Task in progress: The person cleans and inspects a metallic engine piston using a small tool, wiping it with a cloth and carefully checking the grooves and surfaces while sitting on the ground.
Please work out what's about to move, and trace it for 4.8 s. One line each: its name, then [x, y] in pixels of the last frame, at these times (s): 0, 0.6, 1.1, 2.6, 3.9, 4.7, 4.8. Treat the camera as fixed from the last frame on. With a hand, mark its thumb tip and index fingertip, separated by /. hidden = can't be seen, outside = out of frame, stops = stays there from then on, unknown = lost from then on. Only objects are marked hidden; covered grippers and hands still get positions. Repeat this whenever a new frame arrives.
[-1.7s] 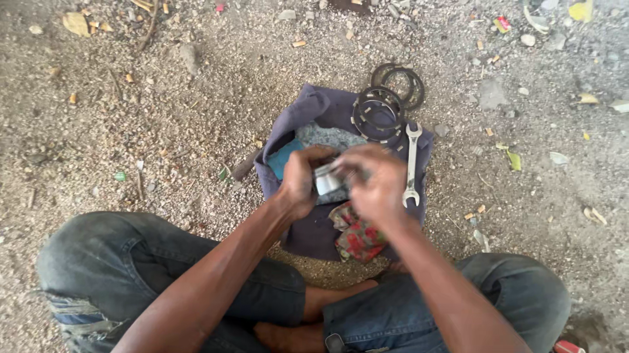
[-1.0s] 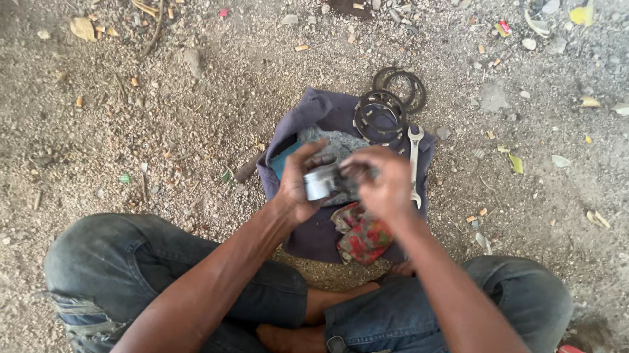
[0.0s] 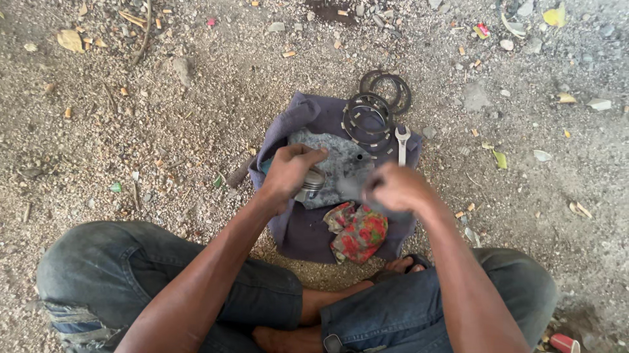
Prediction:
silver metal engine piston: [312, 182] [315, 200] [319, 197] hidden [320, 176] hidden hidden
thin flat metal blade: [362, 186] [357, 162] [342, 169] [405, 205] stops
red floral rag: [357, 232] [343, 188] [334, 179] [339, 182] [345, 184] [319, 173] [321, 174]
left hand: [325, 149]/[322, 160] [344, 174]/[349, 168] [341, 173]/[341, 169] [339, 161]/[349, 161] [310, 136]/[340, 154] [300, 153]/[331, 163] [306, 153]/[329, 156]
right hand: [369, 198]/[367, 193] [361, 157]/[356, 155] [341, 158]/[341, 157] [331, 179]/[337, 166] [358, 174]/[346, 169] [315, 177]/[313, 151] [320, 179]/[319, 156]

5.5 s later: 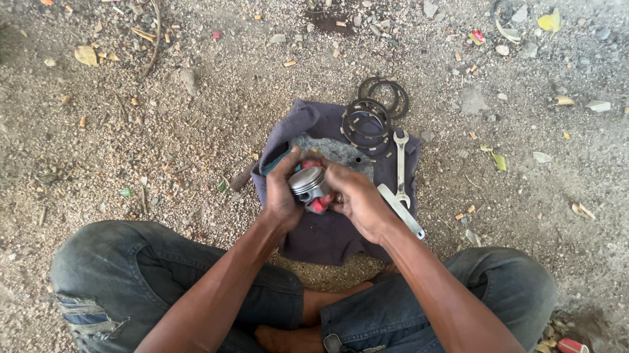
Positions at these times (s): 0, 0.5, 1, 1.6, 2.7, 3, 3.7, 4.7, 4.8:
silver metal engine piston: [309, 184] [312, 181] [307, 182] [313, 186] [309, 198] [310, 191] [288, 174] [302, 184] [302, 182]
thin flat metal blade: [402, 212] [402, 212] [402, 212] [402, 212] [402, 212] [402, 212] [402, 212] [369, 169] [355, 182]
red floral rag: [320, 196] [330, 175] [319, 176] [328, 167] [321, 180] [326, 177] [360, 171] [335, 222] [335, 222]
left hand: [294, 148]/[321, 158] [289, 152]/[315, 162] [297, 163]/[310, 161] [290, 153]/[302, 154] [294, 145]/[320, 160] [299, 153]/[333, 168] [268, 145]/[300, 158] [285, 150]/[313, 169] [285, 149]/[312, 169]
right hand: [332, 173]/[315, 166] [302, 195]/[316, 155] [305, 201]/[309, 162] [317, 172]/[310, 159] [310, 204]/[308, 175] [316, 191]/[314, 171] [348, 186]/[349, 160] [371, 154]/[366, 140] [354, 174]/[349, 149]

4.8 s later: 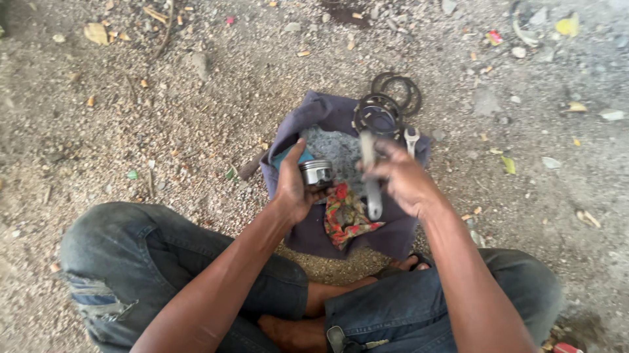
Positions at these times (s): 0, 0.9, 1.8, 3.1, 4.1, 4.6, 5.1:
silver metal engine piston: [316, 175] [326, 172] [326, 171] [329, 168] [337, 170] [339, 170] [328, 183]
thin flat metal blade: [371, 176] [344, 153] [342, 150] hidden hidden hidden [326, 168]
left hand: [301, 141]/[327, 162] [319, 146]/[334, 154] [321, 152]/[326, 150] [319, 148]/[329, 146] [328, 156]/[333, 151] [332, 152]/[337, 146] [328, 158]/[339, 158]
right hand: [369, 169]/[364, 144] [344, 164]/[333, 155] [351, 157]/[337, 152] [348, 157]/[339, 145] [353, 156]/[344, 148] [360, 155]/[349, 148] [347, 177]/[330, 168]

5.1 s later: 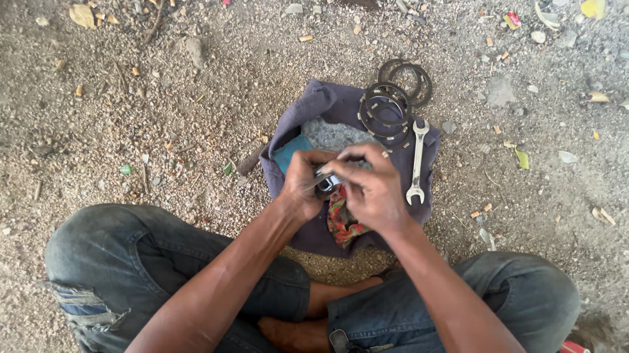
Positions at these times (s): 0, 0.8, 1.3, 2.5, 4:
silver metal engine piston: [327, 182] [330, 177] [333, 175] [334, 183] [339, 164]
thin flat metal blade: [324, 176] [331, 170] [342, 161] [344, 167] [364, 152]
left hand: [328, 156]/[339, 156] [327, 156]/[326, 148] [332, 156]/[327, 145] [330, 159]/[327, 157] [325, 143]/[334, 142]
right hand: [348, 177]/[329, 169] [359, 167]/[331, 153] [352, 160]/[345, 153] [374, 166]/[350, 155] [374, 158]/[370, 147]

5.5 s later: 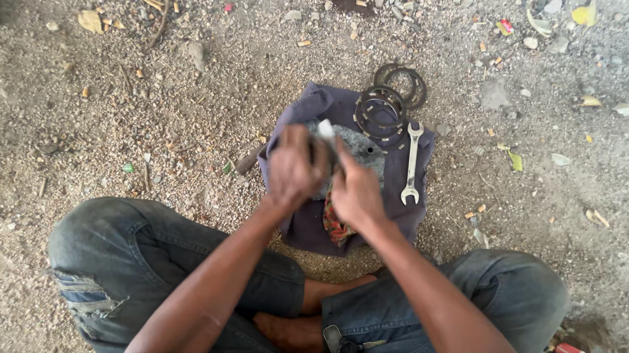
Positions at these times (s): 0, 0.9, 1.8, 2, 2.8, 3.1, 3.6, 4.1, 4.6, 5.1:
silver metal engine piston: [316, 154] [294, 133] [308, 147] [309, 147] [297, 144] [297, 149] [302, 145] [303, 149] [317, 144] [315, 144]
thin flat metal blade: [332, 144] [325, 155] [328, 135] [324, 129] [313, 150] [312, 149] [313, 143] [325, 144] [331, 140] [337, 137]
left hand: [318, 141]/[307, 139] [294, 118]/[286, 122] [311, 132]/[302, 134] [302, 132]/[295, 136] [280, 130]/[287, 134] [283, 135]/[299, 139] [290, 134]/[309, 137] [293, 142]/[308, 139] [301, 133]/[324, 149] [325, 137]/[303, 142]
right hand: [339, 172]/[338, 134] [330, 167]/[329, 138] [334, 168]/[337, 132] [330, 166]/[334, 123] [330, 184]/[323, 146] [338, 189]/[321, 149] [347, 168]/[318, 142] [357, 163]/[328, 141] [344, 163]/[332, 128] [344, 162]/[347, 128]

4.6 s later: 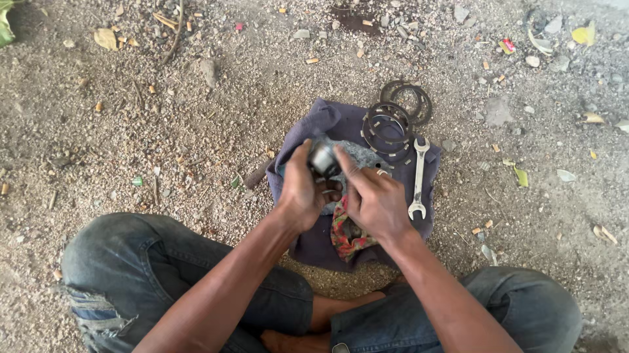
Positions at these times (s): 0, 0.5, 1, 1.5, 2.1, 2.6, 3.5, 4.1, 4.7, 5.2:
silver metal engine piston: [323, 160] [321, 160] [319, 159] [321, 164] [320, 165] [310, 160] [305, 158] [312, 163] [314, 173] [322, 177]
thin flat metal blade: [338, 157] [343, 153] [345, 157] [340, 143] [338, 151] [334, 150] [330, 168] [325, 161] [324, 163] [321, 149]
left hand: [307, 149]/[330, 165] [332, 153]/[309, 158] [329, 151]/[309, 157] [337, 153]/[315, 160] [334, 160]/[317, 159] [321, 162]/[318, 145] [307, 138]/[301, 159] [298, 140]/[317, 167] [298, 147]/[321, 173] [314, 147]/[325, 169]
right hand: [350, 180]/[338, 146] [350, 178]/[353, 145] [352, 176]/[353, 155] [347, 180]/[347, 147] [348, 183]/[346, 150] [342, 187]/[342, 150] [339, 198]/[338, 161] [340, 195]/[336, 159] [345, 200]/[334, 162] [350, 191]/[331, 153]

